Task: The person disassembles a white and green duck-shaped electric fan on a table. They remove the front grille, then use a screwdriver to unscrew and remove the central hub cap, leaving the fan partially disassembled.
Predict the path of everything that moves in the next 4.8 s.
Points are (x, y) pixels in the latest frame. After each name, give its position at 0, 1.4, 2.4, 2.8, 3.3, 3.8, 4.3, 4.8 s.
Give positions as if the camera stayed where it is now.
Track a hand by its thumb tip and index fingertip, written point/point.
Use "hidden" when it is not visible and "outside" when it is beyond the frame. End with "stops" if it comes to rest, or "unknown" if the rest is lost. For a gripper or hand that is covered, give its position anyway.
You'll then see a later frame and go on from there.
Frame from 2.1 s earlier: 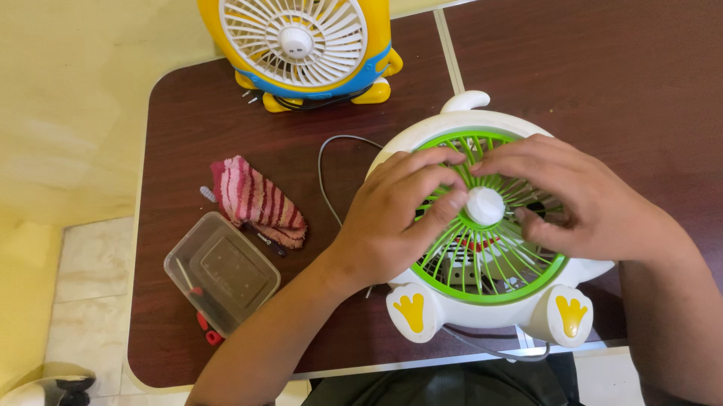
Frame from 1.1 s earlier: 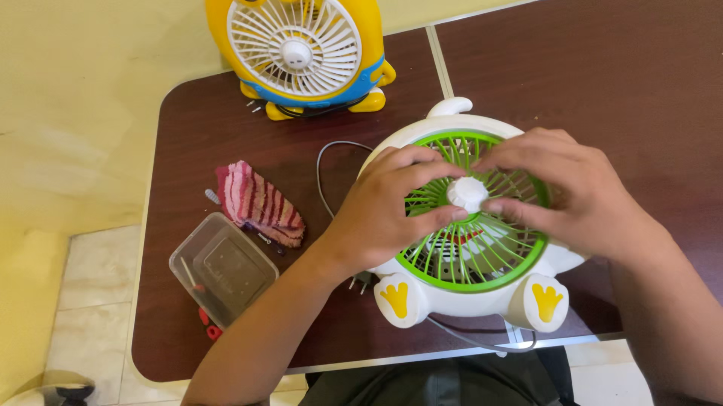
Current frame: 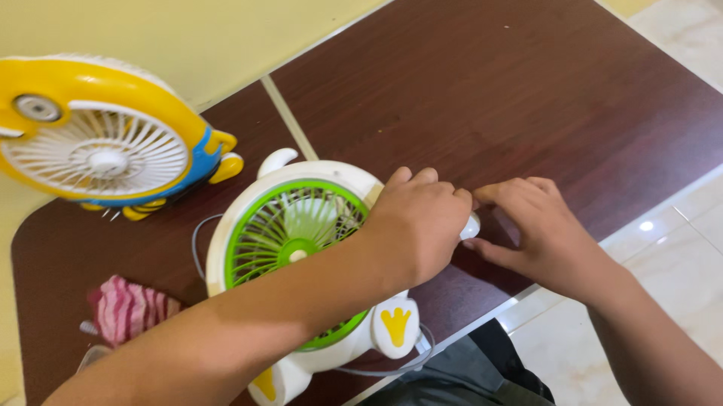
white duck-shaped fan body: (303, 266) (303, 266) (287, 268) (286, 270) (286, 269) (285, 272) (291, 267) (297, 268)
green round fan grille: (298, 255) (298, 255) (266, 268) (267, 270) (268, 268) (267, 270) (273, 265) (279, 267)
white round knob cap: (469, 227) (450, 241) hidden hidden hidden hidden hidden hidden
left hand: (451, 233)/(454, 221) (334, 260)/(333, 233) (226, 306)/(208, 293) (231, 293)/(211, 290) (229, 290)/(212, 288) (225, 283)/(210, 274) (234, 286)/(212, 265) (237, 284)/(217, 267)
right hand: (474, 250)/(474, 204) (410, 269)/(396, 223) (367, 264)/(353, 237) (349, 260)/(343, 239) (351, 258)/(348, 234) (342, 247)/(334, 217) (346, 243)/(333, 213) (345, 243)/(331, 211)

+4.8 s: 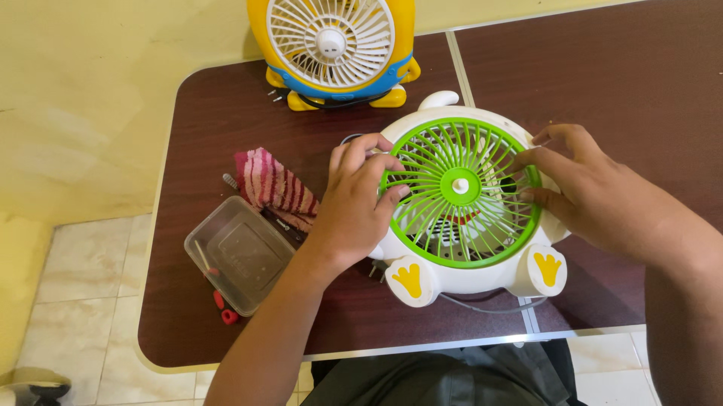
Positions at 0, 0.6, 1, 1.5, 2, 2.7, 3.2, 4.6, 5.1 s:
white duck-shaped fan body: (463, 201) (460, 201) (460, 205) (459, 205) (460, 206) (457, 211) (458, 210) (466, 222) (466, 221)
green round fan grille: (460, 191) (459, 190) (458, 193) (458, 195) (458, 197) (462, 198) (459, 197) (472, 216) (469, 214)
left hand: (403, 193)/(397, 170) (404, 193)/(397, 173) (403, 194)/(398, 171) (397, 214)/(390, 188) (397, 221)/(388, 190) (403, 218)/(387, 195) (403, 212)/(388, 189) (412, 210)/(414, 183) (445, 169)/(440, 127)
right hand: (520, 196)/(515, 163) (526, 202)/(529, 169) (521, 204)/(517, 172) (542, 221)/(537, 178) (529, 229)/(528, 189) (526, 223)/(542, 192) (524, 217)/(527, 182) (483, 114)/(500, 134) (485, 108)/(505, 134)

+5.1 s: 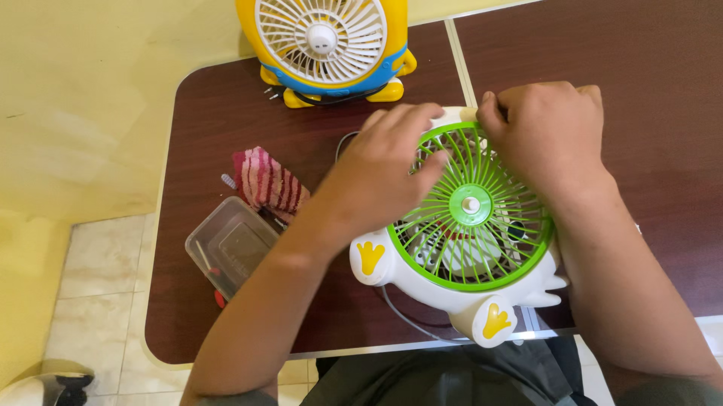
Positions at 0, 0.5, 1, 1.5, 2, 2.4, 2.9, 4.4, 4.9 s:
white duck-shaped fan body: (468, 212) (469, 213) (467, 204) (482, 190) (481, 193) (483, 199) stops
green round fan grille: (470, 205) (468, 205) (463, 190) (477, 176) (479, 165) (480, 158) (503, 163) (722, 222) (717, 207)
left hand: (443, 159)/(438, 117) (475, 139)/(437, 128) (441, 118)/(413, 128) (440, 112)/(418, 128) (430, 97)/(412, 114) (431, 85)/(421, 102) (454, 88)/(441, 109) (673, 183)/(676, 176) (655, 169)/(660, 162)
right hand: (485, 97)/(507, 123) (494, 91)/(514, 126) (519, 113)/(542, 146) (550, 147)/(578, 163) (540, 125)/(567, 132) (540, 117)/(562, 128) (586, 145)/(585, 121) outside outside

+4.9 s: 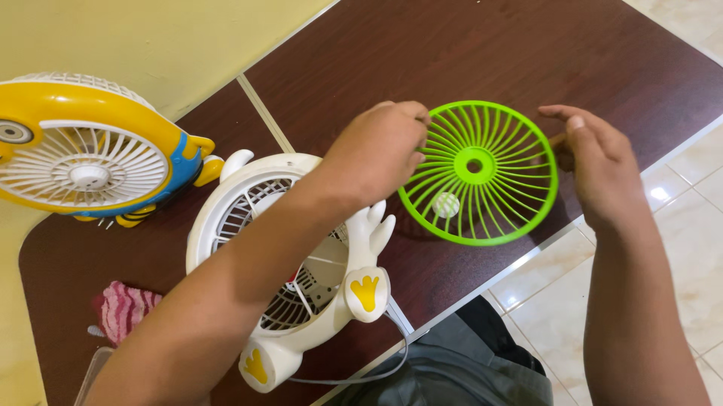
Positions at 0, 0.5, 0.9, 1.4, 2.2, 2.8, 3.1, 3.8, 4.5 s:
green round fan grille: (476, 169) (436, 151) (438, 171) (449, 187) stops
white round knob cap: (446, 205) (446, 205) (520, 192) (480, 192) stops
clear plastic container: (94, 372) (94, 372) (94, 372) (94, 372) (94, 372) (94, 372) (94, 372) outside outside
left hand: (419, 157)/(421, 149) (387, 141)/(388, 131) (395, 153)/(395, 143) (406, 174)/(407, 161) (369, 201)/(365, 189) (236, 367)/(223, 361) (225, 398)/(214, 395) outside outside
right hand: (574, 123)/(542, 117) (452, 226)/(464, 191) (516, 207)/(530, 178) (478, 213)/(489, 179) (434, 226)/(432, 196) (351, 356)/(340, 347) (327, 395)/(315, 383) outside outside

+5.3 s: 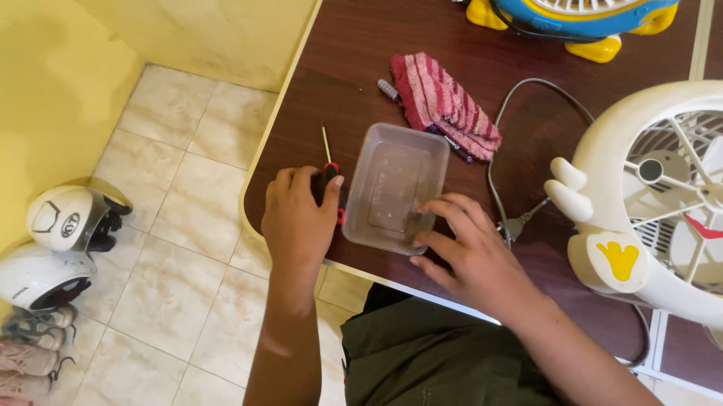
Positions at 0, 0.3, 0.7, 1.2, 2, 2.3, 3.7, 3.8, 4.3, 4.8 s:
clear plastic container: (396, 188) (428, 188) (436, 192) (446, 181) stops
red and black screwdriver: (332, 180) (338, 179) (336, 181) (399, 186) (695, 46) outside outside outside outside outside
left hand: (339, 180)/(316, 175) (357, 178)/(329, 179) (342, 186)/(326, 189) (393, 196)/(398, 183) (682, 72)/(674, 30) outside outside outside outside outside
right hand: (415, 266)/(419, 242) (437, 265)/(442, 244) (447, 267)/(447, 233) (491, 307)/(483, 246) outside outside outside outside outside outside

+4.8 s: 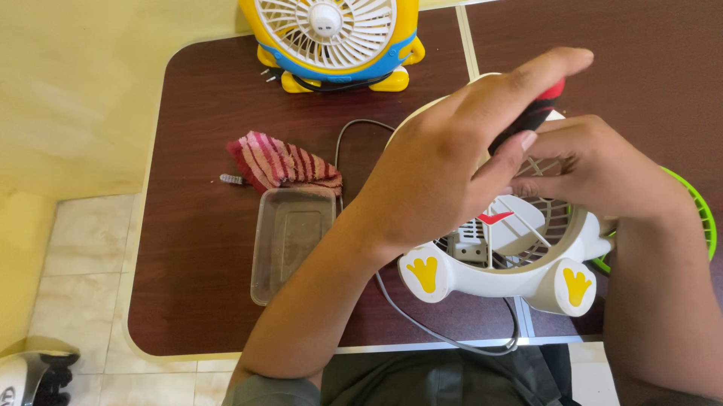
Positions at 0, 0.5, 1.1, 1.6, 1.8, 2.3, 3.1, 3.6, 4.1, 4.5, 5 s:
red and black screwdriver: (531, 115) (532, 117) (513, 119) (513, 102) (511, 100) (504, 117) (499, 121) (494, 109) (475, 121) (494, 120) (500, 111)
left hand: (511, 151)/(552, 70) (541, 145)/(550, 86) (512, 115)/(546, 55) (533, 122)/(539, 73) (519, 112)/(533, 70) (507, 106)/(529, 55) (511, 117)/(530, 73) (525, 126)/(515, 84) (518, 124)/(498, 72) (513, 127)/(514, 87) (510, 126)/(522, 89)
right hand: (519, 189)/(514, 164) (516, 190)/(512, 164) (511, 195)/(501, 179) (508, 194)/(502, 172) (507, 198)/(497, 178) (504, 199)/(496, 180) (504, 196)/(494, 179) (504, 196)/(495, 175) (504, 196)/(493, 174) (504, 197)/(495, 180) (506, 199)/(494, 180)

